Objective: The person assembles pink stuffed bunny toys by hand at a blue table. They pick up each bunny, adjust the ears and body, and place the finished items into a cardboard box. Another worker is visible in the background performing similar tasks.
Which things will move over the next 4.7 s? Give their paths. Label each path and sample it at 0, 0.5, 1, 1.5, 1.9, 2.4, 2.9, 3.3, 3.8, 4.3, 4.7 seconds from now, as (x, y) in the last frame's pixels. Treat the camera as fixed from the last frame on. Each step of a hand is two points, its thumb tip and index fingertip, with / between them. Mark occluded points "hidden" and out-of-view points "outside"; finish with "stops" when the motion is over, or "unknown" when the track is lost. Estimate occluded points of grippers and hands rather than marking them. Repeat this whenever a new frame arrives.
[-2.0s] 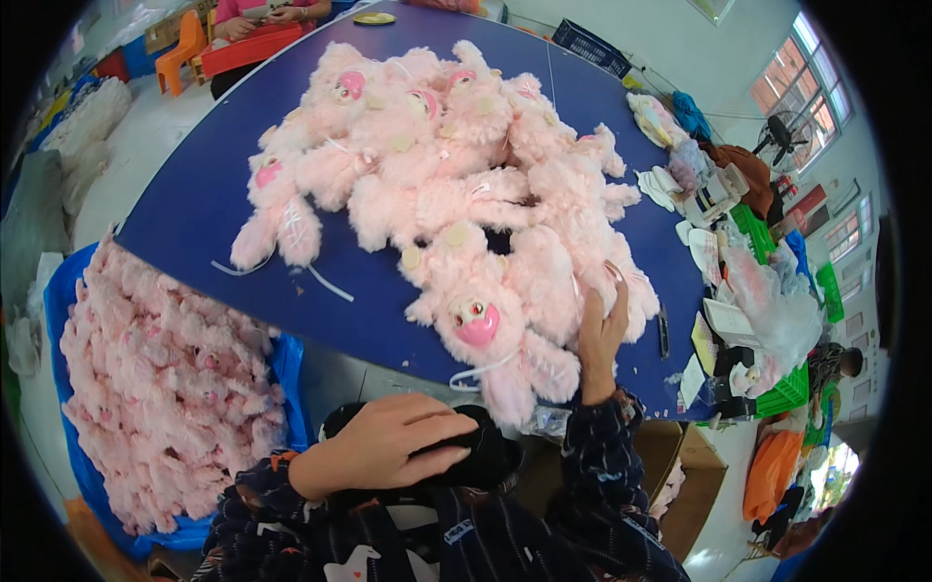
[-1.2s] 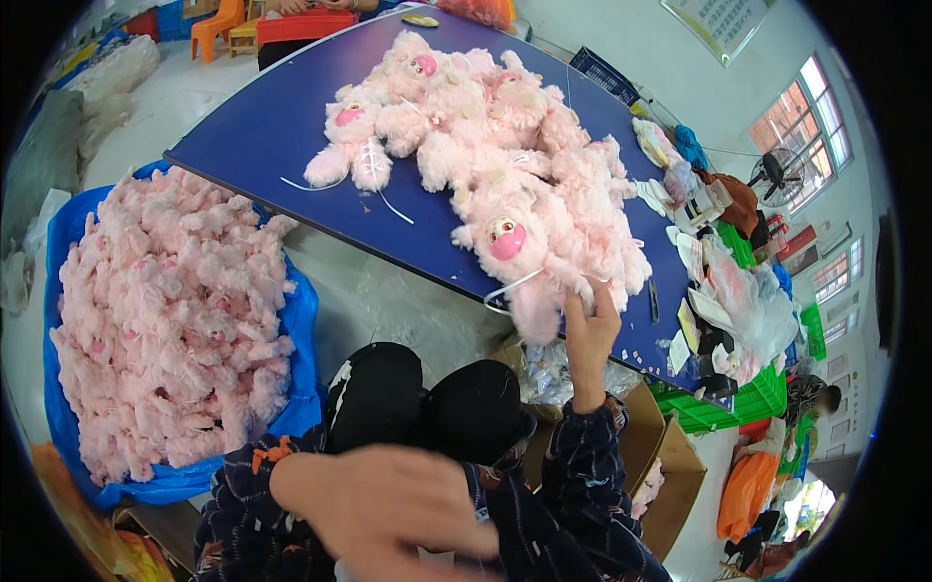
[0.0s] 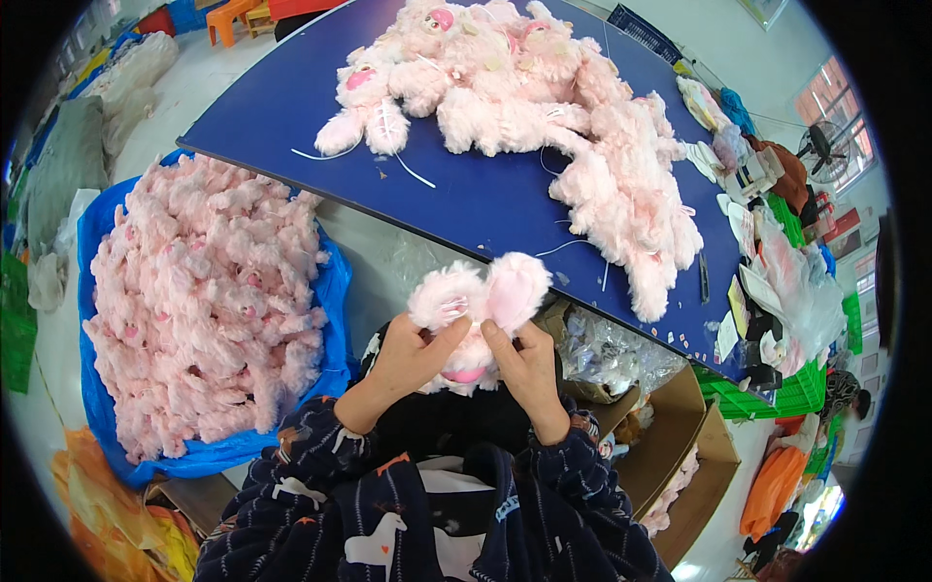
pink plush bunny: (469, 338) (465, 338) (448, 342) (454, 332) (456, 347) (424, 296) (349, 279) hidden hidden hidden hidden
pink plush bunny: (647, 196) (647, 196) (647, 196) (647, 196) (647, 196) (647, 196) (647, 196) (647, 196) (603, 150) (481, 340) (489, 356)
left hand: (464, 322)/(467, 307) (449, 310)/(450, 294) (443, 306)/(440, 289) (447, 391)/(451, 353) (452, 394)/(460, 358) (437, 353)/(439, 324) (368, 326)/(375, 311) (224, 292)/(235, 279) (442, 327)/(423, 286) (468, 404)/(465, 331) (462, 414)/(473, 348)
right hand: (485, 335)/(485, 319) (480, 323)/(479, 306) (467, 317)/(469, 302) (493, 287)/(485, 270) (474, 301)/(463, 284) (474, 330)/(470, 324) (443, 359)/(440, 337) (646, 226)/(664, 211) (681, 213)/(692, 186) (580, 292)/(580, 252) (501, 310)/(510, 283)

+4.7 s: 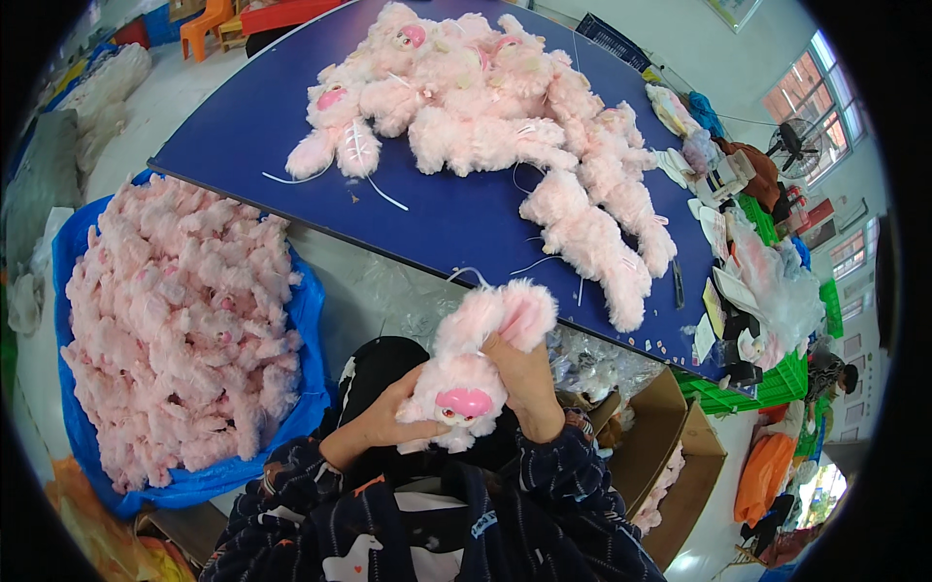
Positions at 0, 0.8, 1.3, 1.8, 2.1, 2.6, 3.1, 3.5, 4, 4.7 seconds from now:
pink plush bunny: (469, 375) (434, 376) (407, 387) (396, 392) (397, 392) (411, 370) (414, 364) (387, 317) (389, 320) (367, 311)
left hand: (446, 434)/(452, 367) (409, 403)/(414, 327) (402, 336)/(406, 324) (373, 327)/(386, 325) (376, 341)/(393, 332) (400, 377)/(399, 353) (399, 432)/(403, 372) (400, 378)/(400, 342) (399, 374)/(395, 340) (386, 363)/(387, 333)
right hand: (478, 330)/(485, 301) (454, 333)/(445, 327) (440, 341)/(431, 332) (435, 346)/(427, 335) (439, 342)/(431, 332) (444, 334)/(436, 318) (467, 315)/(448, 301) (451, 339)/(455, 311) (454, 344)/(440, 331) (425, 392)/(416, 371)

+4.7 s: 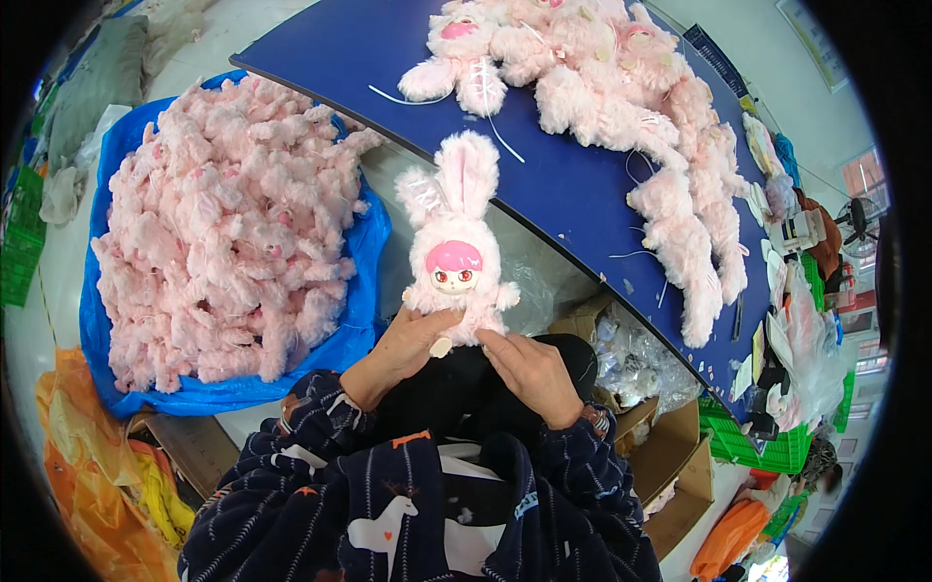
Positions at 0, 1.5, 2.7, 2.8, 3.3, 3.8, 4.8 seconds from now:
pink plush bunny: (454, 255) (438, 262) (441, 302) (440, 302) (417, 308) hidden hidden
pink plush bunny: (680, 244) (680, 244) (680, 244) (680, 244) (680, 244) (676, 237) (518, 284)
left hand: (458, 314)/(464, 284) (456, 323)/(455, 291) (419, 271)/(438, 265) (410, 270)/(435, 268) (379, 261)/(404, 257) (278, 250)/(288, 234) (501, 349)/(511, 318)
right hand: (489, 354)/(489, 330) (501, 337)/(503, 311) (469, 366)/(488, 327) (456, 374)/(477, 332) (442, 369)/(456, 326) (671, 268)/(699, 234) (615, 326)/(625, 290)

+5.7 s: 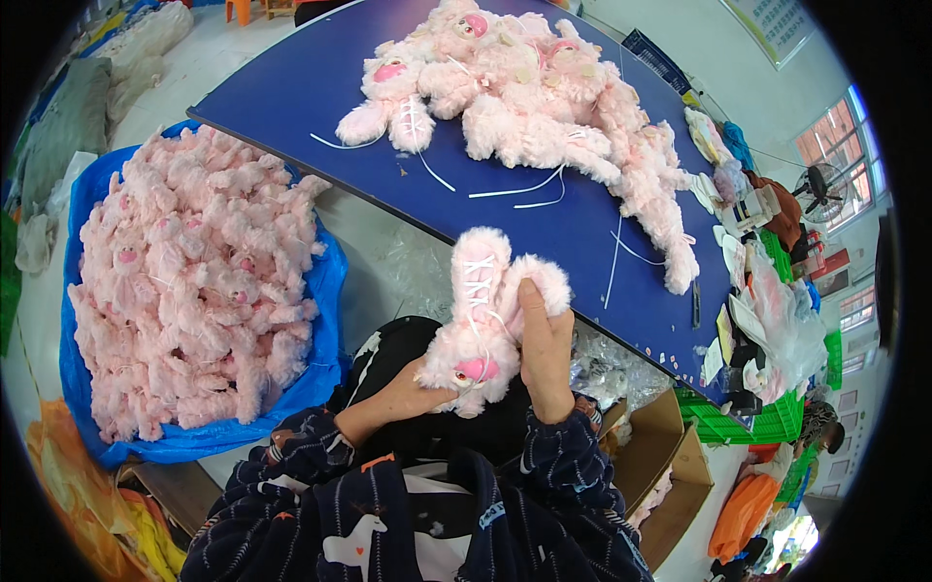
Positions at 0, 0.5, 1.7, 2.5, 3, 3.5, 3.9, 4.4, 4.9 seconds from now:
pink plush bunny: (478, 342) (480, 343) (470, 292) (484, 260) (464, 253) (340, 263) hidden hidden hidden
pink plush bunny: (658, 214) (658, 214) (658, 214) (658, 214) (658, 214) (658, 214) (660, 216) (597, 339) (504, 332)
left hand: (457, 395)/(465, 362) (457, 393)/(464, 358) (465, 347)/(470, 318) (489, 307)/(497, 290) (478, 308)/(487, 294) (352, 310)/(351, 283) (313, 283)/(327, 268) (510, 369)/(524, 307) (475, 390)/(479, 342)
right hand: (526, 284)/(512, 278) (520, 293)/(510, 285) (526, 324)/(500, 317) (503, 338)/(519, 345) (471, 361)/(475, 340) (442, 359)/(462, 353) (665, 274)/(680, 256) (661, 360)/(685, 345) (654, 298)/(654, 280)

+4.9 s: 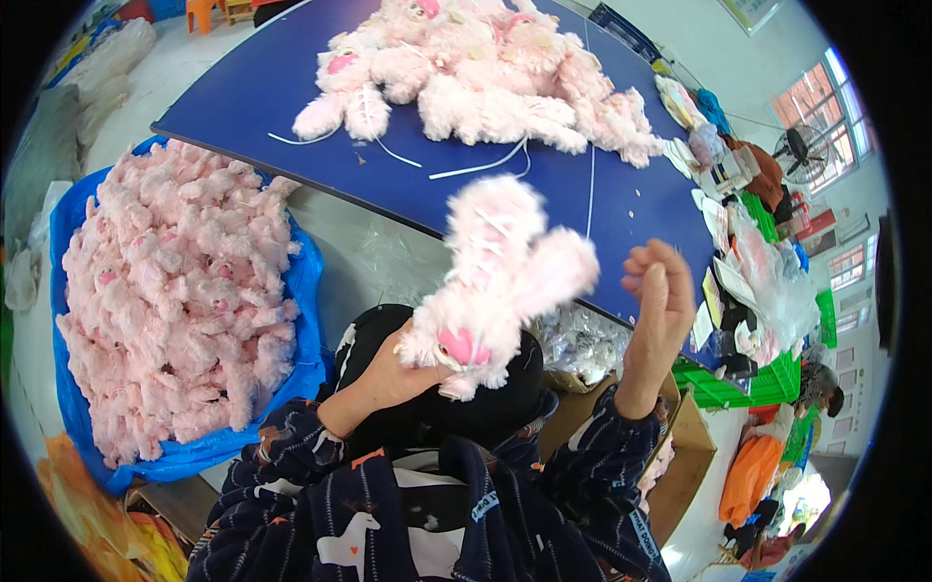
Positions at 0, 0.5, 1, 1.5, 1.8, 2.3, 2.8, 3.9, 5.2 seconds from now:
pink plush bunny: (478, 313) (457, 324) (454, 322) (413, 286) (428, 296) (402, 283) (372, 308) (181, 300) (181, 300)
pink plush bunny: (349, 71) (349, 71) (349, 71) (349, 71) (349, 71) (349, 71) (349, 71) (445, 261) (425, 293)
left hand: (454, 375)/(454, 326) (452, 390)/(459, 334) (447, 388)/(456, 343) (418, 341)/(428, 315) (434, 345)/(433, 314) (417, 331)/(420, 309) (382, 342)/(370, 307) (483, 349)/(484, 333) (428, 355)/(431, 320)
right hand: (629, 266)/(628, 248) (483, 282)/(479, 282) (487, 280)/(484, 271) (463, 338)/(464, 316) (474, 322)/(463, 311) (439, 370)/(443, 350) (423, 347)/(410, 377) (419, 307)/(428, 279) (472, 348)/(477, 317)

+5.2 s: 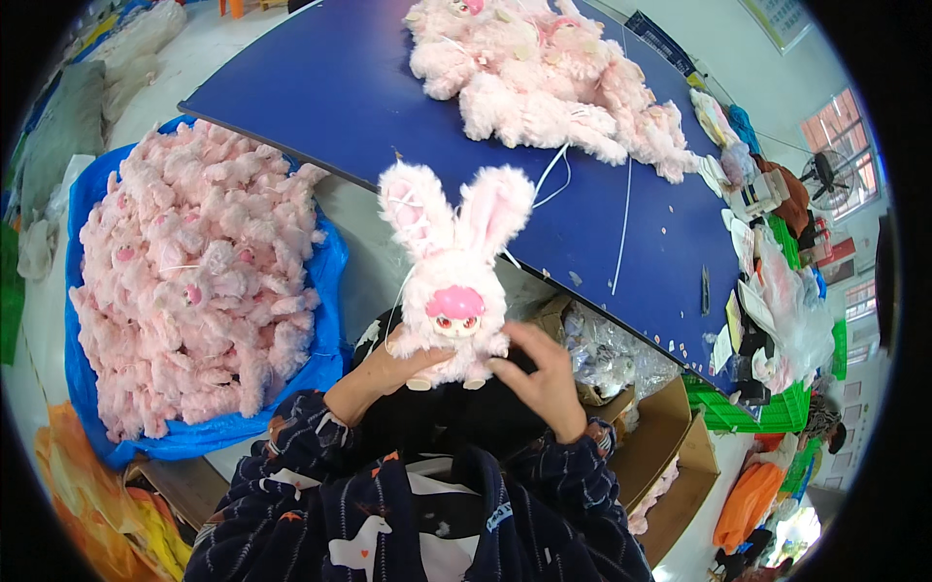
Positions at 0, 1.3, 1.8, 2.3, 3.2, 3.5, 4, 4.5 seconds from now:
pink plush bunny: (454, 294) (445, 287) (230, 198) hidden hidden hidden hidden hidden
pink plush bunny: (534, 116) (534, 116) (534, 116) (534, 116) (527, 121) (566, 192) (565, 209) (574, 201)
left hand: (452, 357)/(457, 321) (454, 344)/(448, 298) (251, 285)/(244, 255) (389, 325)/(392, 318) (465, 377)/(466, 372) (459, 379)/(461, 373) (466, 367)/(468, 363) (572, 253)/(578, 241)
right hand: (498, 355)/(506, 323) (471, 353)/(487, 346) (460, 348)/(458, 352) (480, 331)/(481, 332) (581, 184)/(586, 177) (596, 284)/(605, 265) (597, 297)/(613, 279) (592, 297)/(611, 277)

